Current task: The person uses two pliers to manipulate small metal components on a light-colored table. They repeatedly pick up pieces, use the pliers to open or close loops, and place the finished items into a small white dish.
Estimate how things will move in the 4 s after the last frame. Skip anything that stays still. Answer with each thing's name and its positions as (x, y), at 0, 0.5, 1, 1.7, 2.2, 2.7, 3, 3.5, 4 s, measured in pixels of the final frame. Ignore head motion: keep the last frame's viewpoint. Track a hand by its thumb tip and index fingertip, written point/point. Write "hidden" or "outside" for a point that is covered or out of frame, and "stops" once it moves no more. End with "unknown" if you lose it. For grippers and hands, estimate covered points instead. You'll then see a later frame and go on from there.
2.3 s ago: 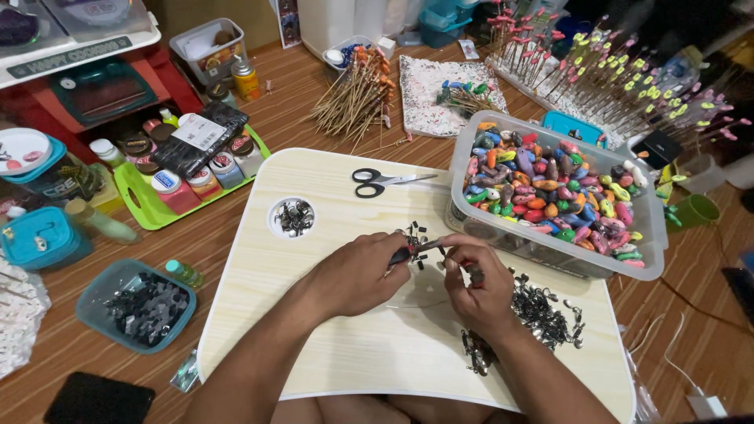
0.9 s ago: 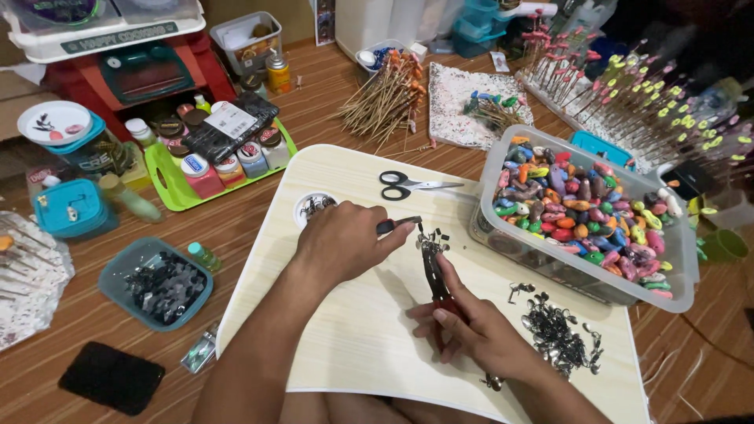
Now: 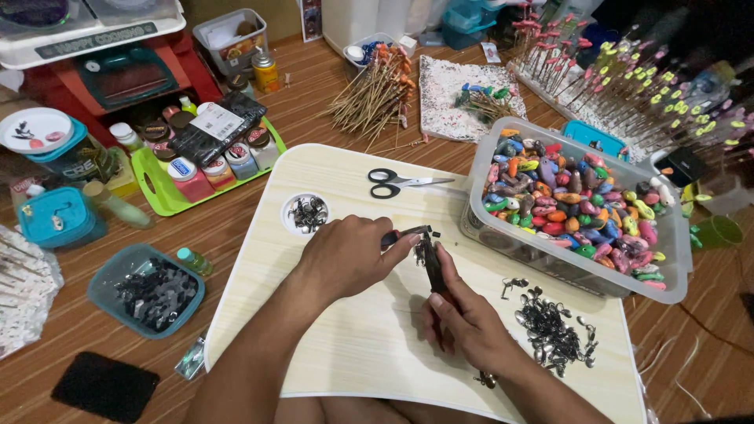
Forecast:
long-nose red-handled pliers: (439, 291) (451, 290) (444, 289) (451, 291) (443, 313) (477, 262) (471, 274) stops
small metal clasp with black tab: (428, 236) (437, 236) (438, 236) (444, 240) (422, 238) (422, 244) (423, 254) stops
left hand: (412, 239)/(381, 252) (422, 241)/(392, 251) (424, 239)/(397, 243) (428, 245)/(398, 249) (408, 236)/(374, 240) (400, 246)/(373, 246) (407, 250)/(382, 249) stops
right hand: (436, 296)/(438, 241) (449, 294)/(443, 244) (441, 295)/(448, 241) (450, 298)/(448, 247) (438, 341)/(429, 275) (479, 278)/(461, 247) (475, 285)/(451, 258) (476, 287)/(451, 261) (470, 295)/(449, 272)

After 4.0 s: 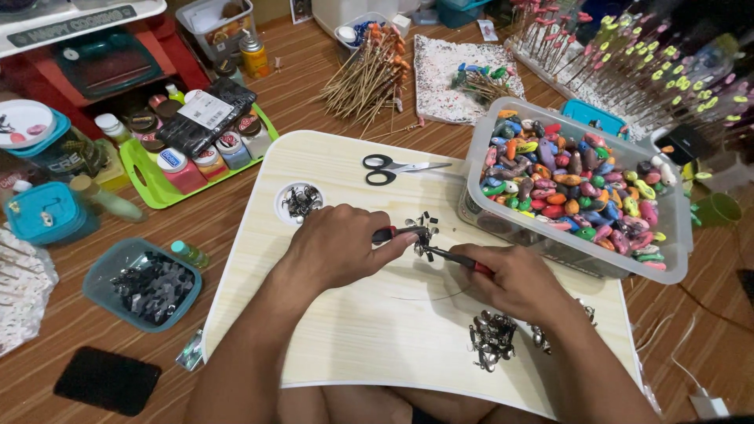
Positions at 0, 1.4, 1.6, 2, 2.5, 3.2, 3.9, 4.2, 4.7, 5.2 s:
short red-and-black pliers: (382, 234) (382, 232) (380, 231) (380, 232) (382, 233) (387, 233) (343, 204) (287, 188) (352, 207) (403, 225)
long-nose red-handled pliers: (471, 264) (478, 248) (476, 259) (476, 259) (473, 264) (477, 257) (476, 250) (478, 251) (488, 251) (491, 226)
small metal clasp with black tab: (423, 243) (421, 237) (421, 236) (422, 236) (424, 238) (426, 240) (380, 212) (313, 193) hidden hidden
left hand: (406, 238)/(380, 241) (403, 238)/(378, 241) (402, 236)/(378, 239) (403, 237)/(377, 239) (405, 237)/(375, 241) (410, 236)/(380, 240) (363, 205)/(336, 213) (304, 192)/(279, 205) (356, 215)/(346, 205) (404, 233)/(407, 230)
right hand: (470, 280)/(449, 258) (463, 260)/(454, 248) (467, 275)/(458, 258) (486, 272)/(473, 247) (475, 274)/(468, 253) (486, 255)/(494, 255) (482, 262)/(483, 244) (483, 264)/(484, 246) (470, 254)/(481, 262) (471, 231)/(465, 252)

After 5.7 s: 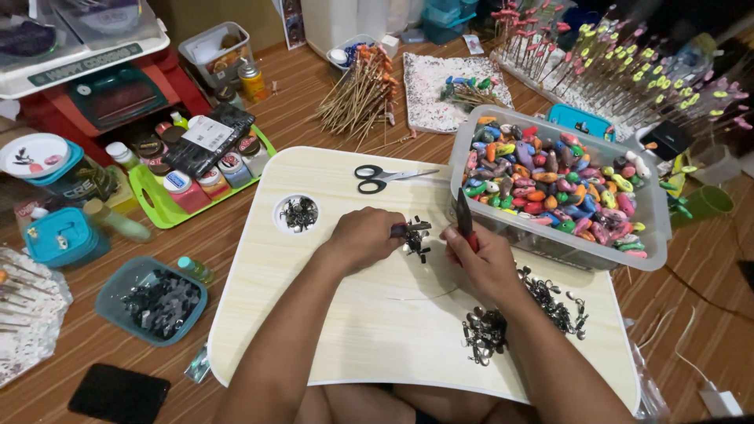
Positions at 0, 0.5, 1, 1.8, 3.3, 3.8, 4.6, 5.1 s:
short red-and-black pliers: (397, 231) (386, 216) (394, 209) (406, 214) (416, 222) (410, 229) (412, 234) (376, 217)
long-nose red-handled pliers: (467, 230) (462, 231) (464, 234) (469, 236) (476, 246) (488, 244) (487, 245) (451, 237)
small metal clasp with black tab: hidden hidden hidden (436, 231) (446, 229) (452, 228) (452, 232) (414, 216)
left hand: (398, 241)/(401, 238) (395, 231)/(391, 234) (413, 223)/(405, 227) (426, 227)/(421, 232) (440, 239)/(436, 239) (427, 232)/(421, 237) (427, 239)/(413, 243) (395, 218)/(371, 224)
right hand: (446, 233)/(442, 248) (444, 237)/(440, 244) (438, 244)/(439, 230) (443, 242)/(445, 238) (446, 240)/(452, 236) (459, 234)/(456, 243) (458, 236)/(457, 246) (434, 254)/(437, 234)

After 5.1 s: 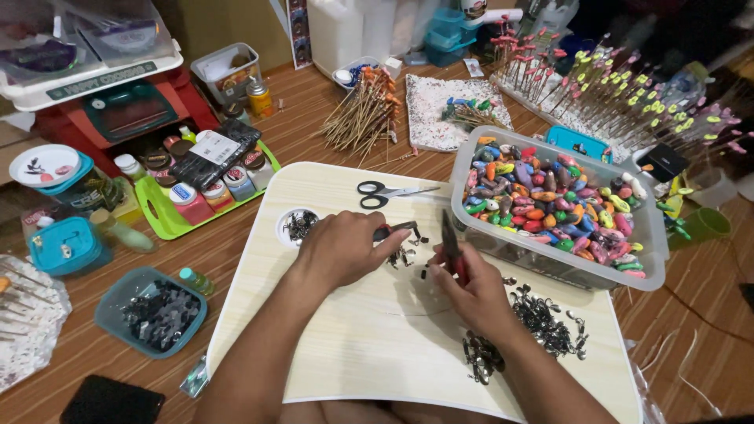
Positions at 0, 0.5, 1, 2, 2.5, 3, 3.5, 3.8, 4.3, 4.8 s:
short red-and-black pliers: (382, 233) (360, 229) (370, 240) (388, 239) (387, 238) (390, 240) (391, 242) (388, 242) (372, 235) (381, 252)
long-nose red-handled pliers: (454, 256) (425, 297) (422, 295) (439, 290) (433, 289) (434, 289) (441, 290) (432, 288) (469, 292) (463, 281)
small metal clasp with black tab: (418, 234) (394, 230) (406, 241) (425, 238) (425, 237) (427, 239) (430, 238) (427, 238) (409, 240) (416, 262)
left hand: (400, 235)/(376, 240) (381, 228)/(349, 244) (392, 239)/(361, 250) (410, 240)/(382, 250) (412, 239)/(384, 248) (413, 241)/(383, 249) (414, 242)/(389, 253) (412, 241)/(388, 253) (395, 233)/(363, 243) (402, 256)/(378, 256)
right hand: (437, 272)/(440, 253) (424, 310)/(415, 255) (420, 305)/(418, 249) (439, 289)/(430, 247) (431, 295)/(436, 240) (432, 292)/(435, 243) (441, 290)/(432, 244) (431, 292)/(433, 242) (449, 299)/(437, 274) (463, 294)/(445, 264)

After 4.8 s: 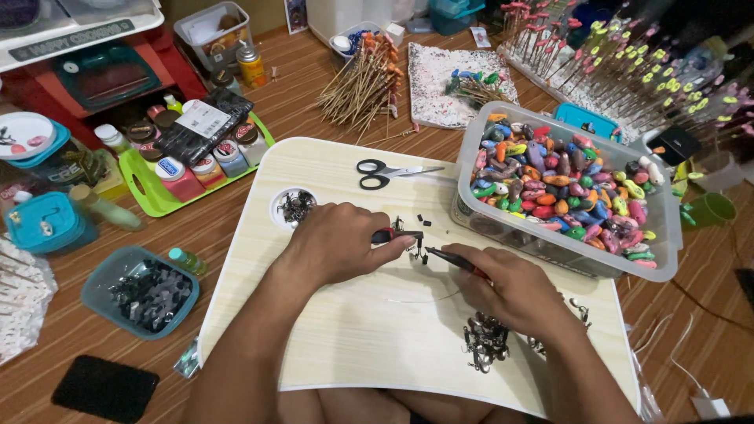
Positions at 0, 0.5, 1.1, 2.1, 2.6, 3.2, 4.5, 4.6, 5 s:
long-nose red-handled pliers: (468, 266) (463, 271) (463, 271) (464, 271) (463, 270) (464, 274) (449, 291) stops
small metal clasp with black tab: (419, 247) (421, 251) (418, 244) (420, 249) (421, 250) (422, 250) (417, 228) stops
left hand: (404, 241)/(378, 241) (408, 244)/(383, 241) (402, 236)/(375, 240) (405, 243)/(378, 245) (406, 244)/(381, 245) (408, 245)/(381, 246) (402, 223)/(371, 228) stops
right hand: (467, 280)/(449, 249) (468, 285)/(446, 257) (465, 287)/(447, 255) (459, 281)/(445, 255) (457, 280)/(444, 255) (461, 287)/(445, 259) (459, 293)/(432, 294) stops

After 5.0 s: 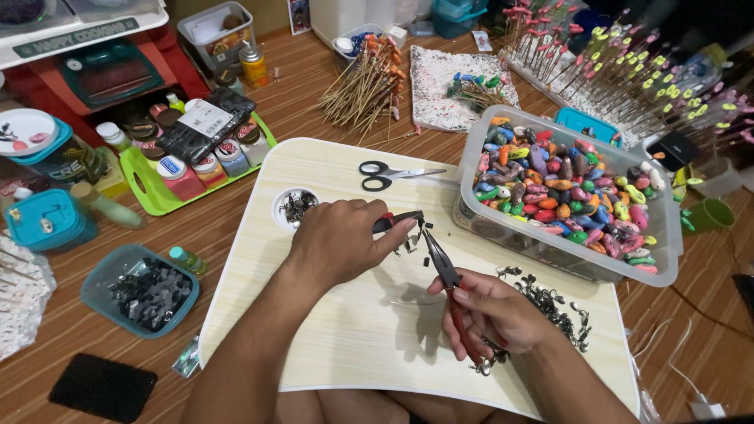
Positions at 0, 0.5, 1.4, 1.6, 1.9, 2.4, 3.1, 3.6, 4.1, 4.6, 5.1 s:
short red-and-black pliers: (383, 223) (388, 224) (393, 228) (407, 240) (411, 244) (416, 279) (403, 294) stops
long-nose red-handled pliers: (452, 289) (453, 279) (482, 259) (486, 268) (491, 273) (511, 246) (499, 235) (497, 236) (491, 249) stops
small metal clasp with black tab: (421, 227) (424, 228) (430, 234) (442, 242) (447, 249) (460, 252) (450, 248) (450, 242) (447, 248) stops
left hand: (407, 223)/(375, 229) (412, 222)/(377, 230) (418, 227)/(391, 239) (429, 238)/(402, 248) (433, 244)/(409, 250) (416, 293)/(409, 265) (436, 258)/(435, 228) (440, 252)/(442, 243) stops
right hand: (460, 287)/(434, 291) (449, 303)/(439, 296) (447, 269)/(454, 252) (447, 266)/(453, 255) (454, 259)/(454, 254) (484, 242)/(478, 252) (472, 236)/(467, 245) (467, 236)/(458, 231) (456, 256)/(452, 242) stops

